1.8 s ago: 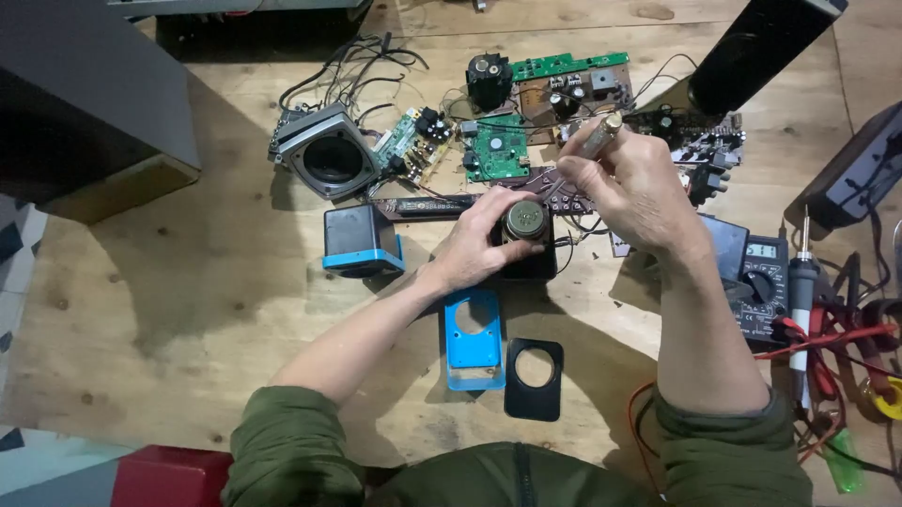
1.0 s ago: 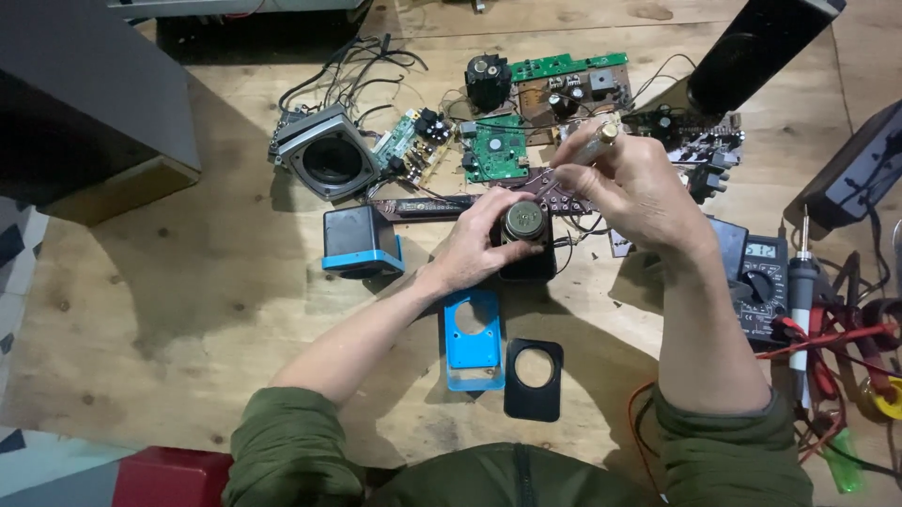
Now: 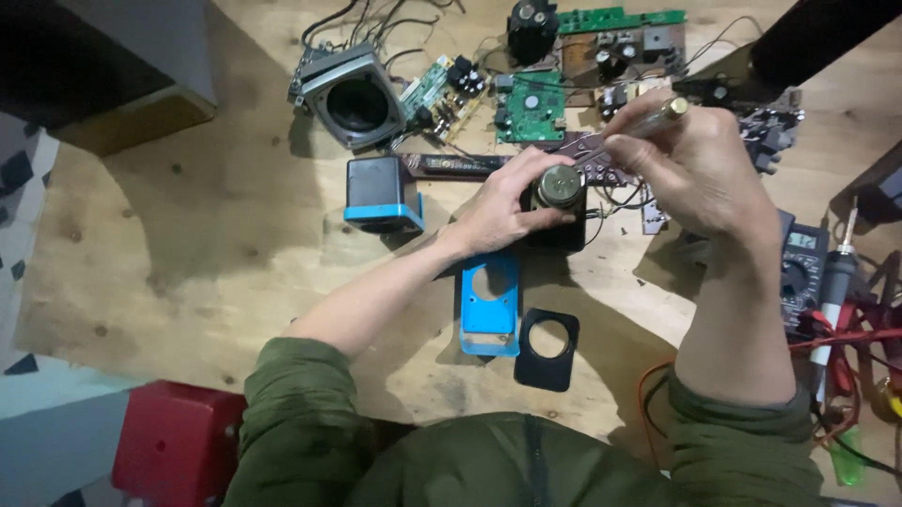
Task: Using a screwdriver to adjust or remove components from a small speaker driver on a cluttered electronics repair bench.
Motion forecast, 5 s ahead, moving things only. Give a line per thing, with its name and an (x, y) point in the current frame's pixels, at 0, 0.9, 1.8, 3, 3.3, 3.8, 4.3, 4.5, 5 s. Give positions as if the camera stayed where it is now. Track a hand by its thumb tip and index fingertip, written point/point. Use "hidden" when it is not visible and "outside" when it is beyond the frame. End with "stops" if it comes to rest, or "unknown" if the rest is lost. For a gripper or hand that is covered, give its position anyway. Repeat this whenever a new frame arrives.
clear-handled screwdriver: (630, 137) (681, 206) (666, 213) (669, 211) (670, 214) (667, 215) (666, 213) (666, 213) (658, 216)
left hand: (569, 218)/(572, 165) (550, 228)/(546, 145) (545, 222)/(542, 162) (552, 230)/(550, 168) stops
right hand: (612, 142)/(604, 140) (674, 199)/(668, 200) (687, 195)/(674, 203) (685, 199)/(666, 200) (688, 200)/(669, 203) (686, 199)/(667, 204) (686, 199)/(667, 204) (686, 200)/(666, 204) (678, 203)/(659, 206)

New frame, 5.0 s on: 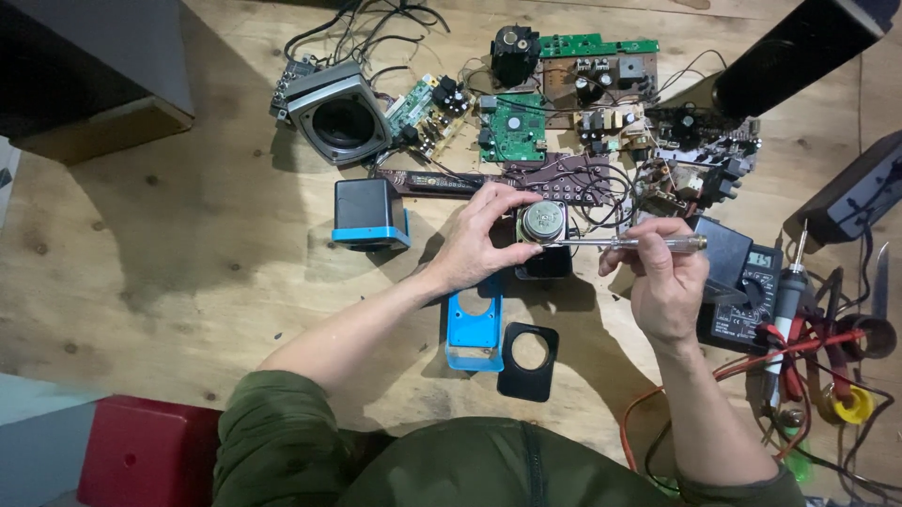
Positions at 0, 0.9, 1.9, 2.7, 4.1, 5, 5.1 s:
right hand: (649, 233)/(632, 233) (645, 243)/(631, 234) (634, 244)/(626, 234) (641, 252)/(634, 244) stops

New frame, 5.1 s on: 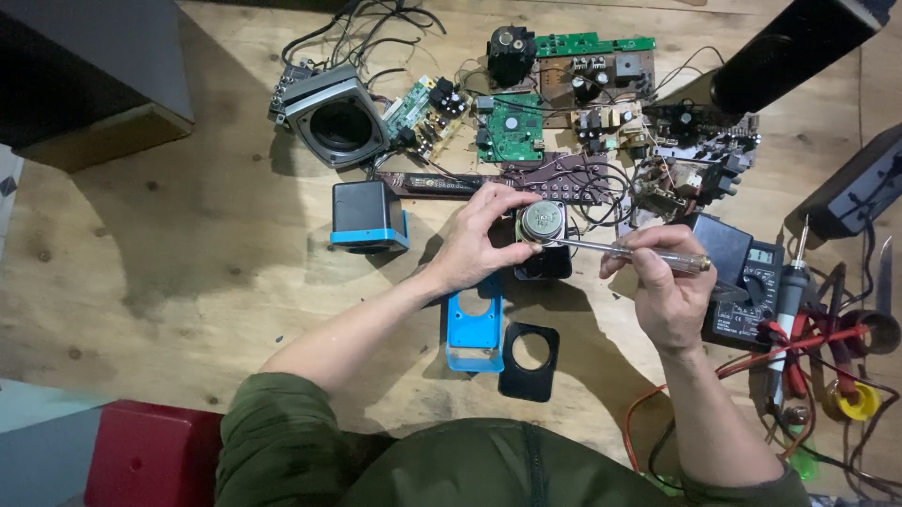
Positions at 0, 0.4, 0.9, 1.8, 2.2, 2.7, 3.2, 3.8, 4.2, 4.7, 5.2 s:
clear-handled screwdriver: (630, 253) (608, 265) (561, 292) (545, 293) (548, 295) (662, 267) (638, 259) (636, 256) (641, 252) (630, 254) (634, 248)
right hand: (634, 249)/(629, 245) (589, 273)/(588, 267) (546, 300)/(550, 300) (531, 298)/(533, 290) (529, 300)/(531, 294) (651, 257)/(651, 254) (623, 248)/(628, 242) (625, 249)/(628, 243) (629, 244)/(633, 239) (618, 246)/(619, 242) (621, 240)/(619, 237)

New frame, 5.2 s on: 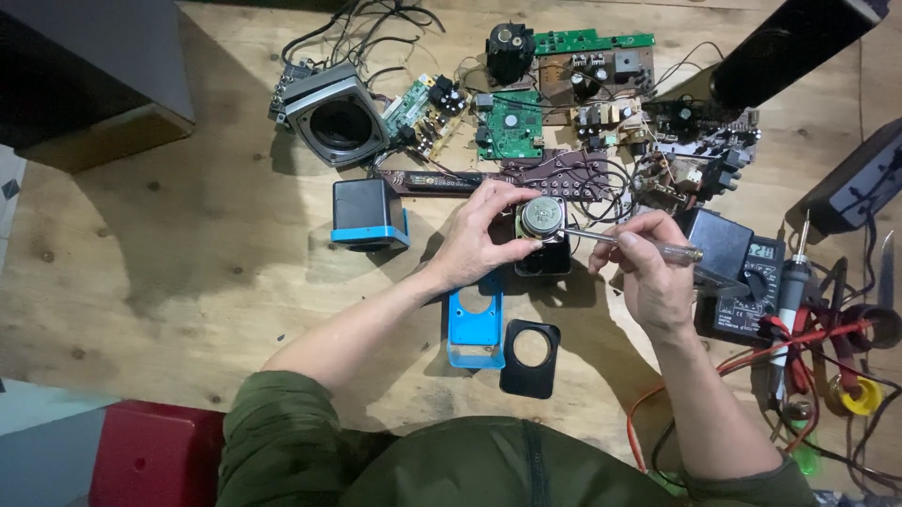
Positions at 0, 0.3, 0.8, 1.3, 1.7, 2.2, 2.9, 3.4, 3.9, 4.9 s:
clear-handled screwdriver: (633, 244) (628, 244) (624, 237) (617, 236) (612, 236) (615, 243) (633, 242) stops
right hand: (620, 236)/(618, 233) (615, 237)/(614, 231) (625, 230)/(616, 227) (626, 225)/(611, 224) (628, 222)/(604, 221) (620, 230)/(600, 231) (642, 231)/(623, 229) stops

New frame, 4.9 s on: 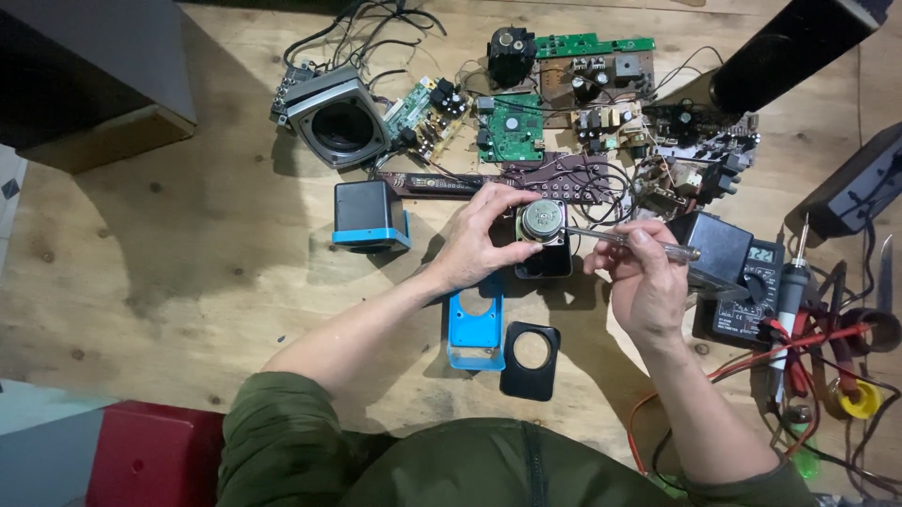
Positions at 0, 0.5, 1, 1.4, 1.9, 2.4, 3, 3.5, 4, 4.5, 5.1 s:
clear-handled screwdriver: (633, 242) (633, 242) (631, 245) (633, 242) (630, 242) (627, 245) (630, 241) (627, 245) (631, 250) (604, 273) (602, 265)
small speaker driver with round metal magnet: (543, 220) (543, 219) (542, 219) (541, 219) (541, 219) (541, 220) (541, 220) (541, 220) (540, 224) (536, 250) (533, 241)
left hand: (538, 250)/(534, 195) (538, 250)/(534, 196) (538, 250)/(534, 196) (538, 250)/(534, 196) (538, 250)/(534, 196) (537, 250)/(533, 196) (535, 251)/(533, 197) (535, 254)/(533, 198) (537, 253)/(531, 199) (527, 266)/(519, 242) (528, 258)/(525, 234)
right hand: (639, 231)/(621, 230) (640, 233)/(623, 229) (637, 234)/(620, 232) (640, 232)/(623, 229) (638, 232)/(621, 231) (632, 234)/(614, 233) (638, 231)/(621, 230) (634, 233)/(616, 232) (635, 238)/(621, 235) (609, 268)/(597, 270) (604, 261)/(593, 252)

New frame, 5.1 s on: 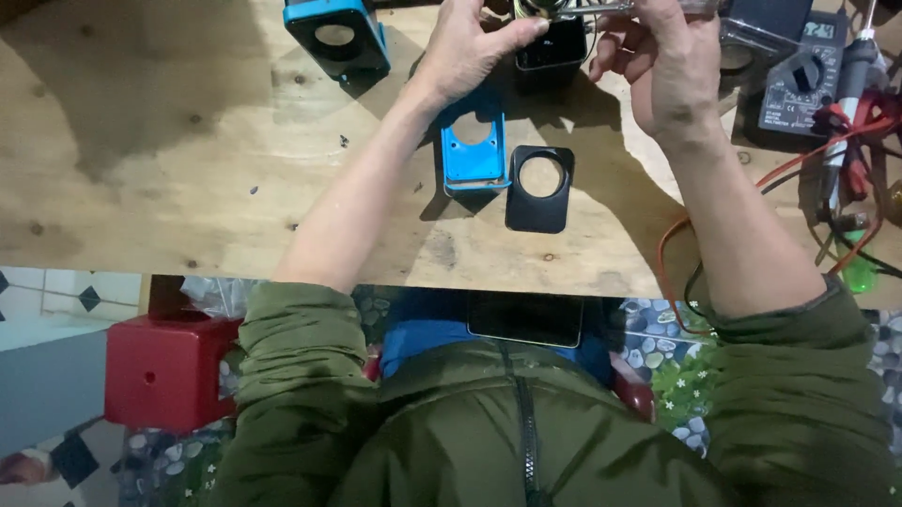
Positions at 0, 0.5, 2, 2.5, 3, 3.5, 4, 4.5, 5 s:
clear-handled screwdriver: (634, 7) (638, 6) outside outside outside outside outside outside (662, 6)
small speaker driver with round metal magnet: (543, 4) outside outside stops
left hand: (536, 27)/(532, 1) (538, 28)/outside (546, 16)/outside stops

